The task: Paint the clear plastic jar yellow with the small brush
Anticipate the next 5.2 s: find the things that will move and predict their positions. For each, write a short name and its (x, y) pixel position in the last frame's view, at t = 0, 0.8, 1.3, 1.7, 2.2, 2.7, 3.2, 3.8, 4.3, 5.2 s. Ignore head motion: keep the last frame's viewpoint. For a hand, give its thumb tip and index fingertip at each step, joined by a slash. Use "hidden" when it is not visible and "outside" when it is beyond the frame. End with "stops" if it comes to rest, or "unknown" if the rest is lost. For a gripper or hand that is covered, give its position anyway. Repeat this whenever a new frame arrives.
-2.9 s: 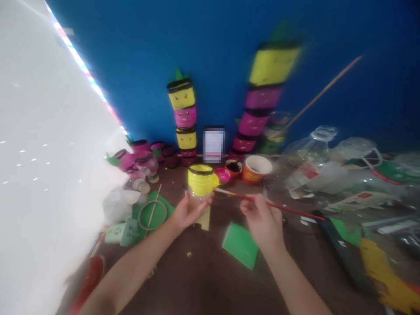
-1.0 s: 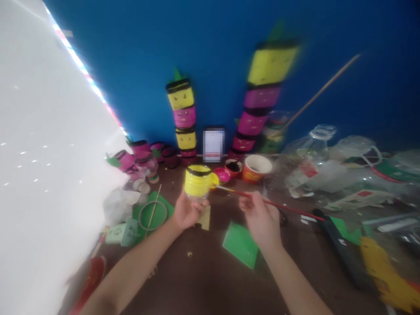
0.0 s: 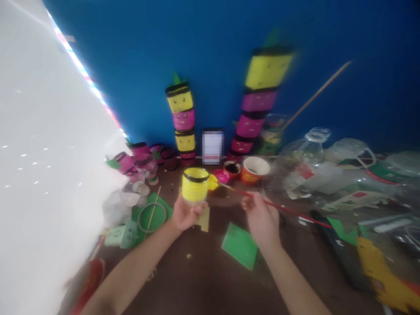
yellow-painted plastic jar with black rim: (195, 186) (203, 189) (198, 185) (191, 180) (189, 177) (191, 178) (195, 179) (196, 181) (191, 181) (181, 174)
red-handled paintbrush: (269, 203) (270, 204) (269, 204) (270, 202) (256, 187) (261, 190) (261, 198) (263, 200) (262, 199) (265, 206)
left hand: (188, 189)/(204, 190) (185, 188)/(207, 186) (190, 196)/(200, 186) (182, 188)/(194, 182) (181, 183)/(191, 178) (183, 184)/(193, 178) (183, 185)/(198, 182) (184, 185)/(199, 183) (182, 188)/(195, 182) (171, 187)/(189, 180)
right hand: (255, 193)/(251, 194) (256, 193)/(254, 195) (253, 196)/(251, 197) (248, 192)/(246, 193) (227, 182)/(227, 183) (234, 183)/(234, 184) (246, 193)/(246, 194) (246, 194)/(246, 194) (252, 196)/(252, 197) (261, 203)/(259, 203)

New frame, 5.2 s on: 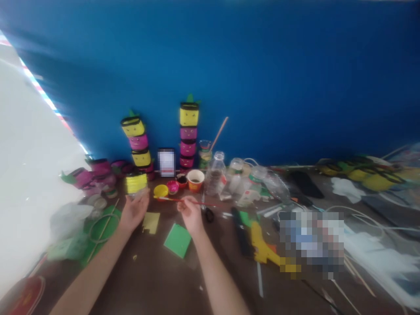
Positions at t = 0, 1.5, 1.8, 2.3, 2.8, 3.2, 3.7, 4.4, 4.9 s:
yellow-painted plastic jar with black rim: (136, 184) (161, 198) (161, 198) (159, 198) (158, 196) (159, 199) (142, 198) (137, 189) (142, 190)
red-handled paintbrush: (188, 202) (202, 209) (204, 208) (201, 211) (201, 212) (200, 207) (205, 204) (184, 188) (185, 188)
left hand: (126, 196)/(144, 189) (151, 205)/(163, 201) (150, 204)/(163, 199) (152, 207)/(162, 199) (151, 208)/(162, 198) (148, 206)/(163, 203) (132, 208)/(155, 198) (129, 196)/(148, 189) (132, 196)/(151, 191)
right hand: (185, 200)/(185, 201) (190, 206)/(191, 207) (192, 204)/(192, 206) (189, 207)/(189, 209) (188, 208)/(188, 209) (190, 204)/(189, 206) (196, 200)/(198, 200) (167, 187)/(168, 190) (169, 188)/(170, 190)

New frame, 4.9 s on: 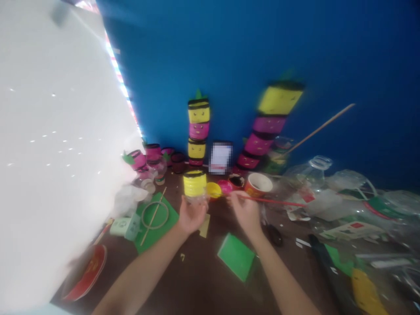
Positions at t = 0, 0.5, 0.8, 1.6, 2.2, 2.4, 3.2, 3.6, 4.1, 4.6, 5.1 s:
red-handled paintbrush: (256, 199) (262, 204) (264, 203) (270, 206) (272, 209) (274, 210) (275, 215) (273, 214) (275, 215) (272, 218) (273, 205)
right hand: (232, 193)/(230, 195) (244, 198)/(243, 197) (245, 197)/(245, 197) (246, 198)/(245, 197) (249, 201)/(246, 201) (248, 201)/(246, 200) (247, 205)/(244, 205) (247, 204)/(245, 203) (248, 205)/(245, 203) (244, 206)/(241, 205) (243, 194)/(242, 195)

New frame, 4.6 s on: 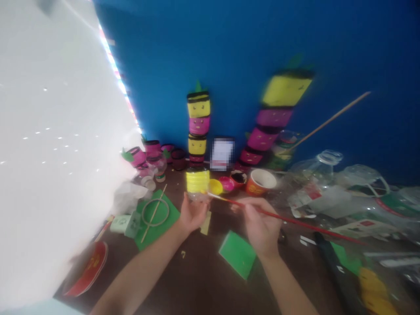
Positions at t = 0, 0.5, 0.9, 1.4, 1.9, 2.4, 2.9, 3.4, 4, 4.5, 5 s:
red-handled paintbrush: (276, 216) (277, 203) (253, 193) (276, 202) (274, 203) (278, 207) (278, 208) (277, 212) (278, 211) stops
right hand: (246, 204)/(243, 203) (245, 191)/(244, 192) (228, 187)/(226, 190) (251, 192)/(250, 191) (246, 194)/(245, 194) (248, 197)/(246, 196) (249, 198)/(247, 197) (247, 199)/(243, 199) (246, 198)/(242, 198) (246, 198)/(242, 196) (247, 197)/(245, 196)

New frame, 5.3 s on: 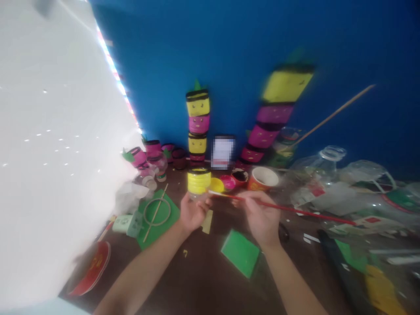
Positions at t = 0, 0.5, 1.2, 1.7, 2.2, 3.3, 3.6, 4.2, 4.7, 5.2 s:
red-handled paintbrush: (277, 207) (278, 206) (281, 210) (280, 205) (279, 205) (276, 208) (281, 205) (276, 205) (264, 198) (279, 199)
right hand: (247, 197)/(244, 197) (248, 196)/(245, 197) (249, 199)/(246, 200) (250, 196)/(248, 195) (248, 197)/(245, 196) (244, 199)/(240, 198) (252, 196)/(250, 195) (249, 197)/(246, 196) (235, 189)/(233, 190) (246, 187)/(243, 189)

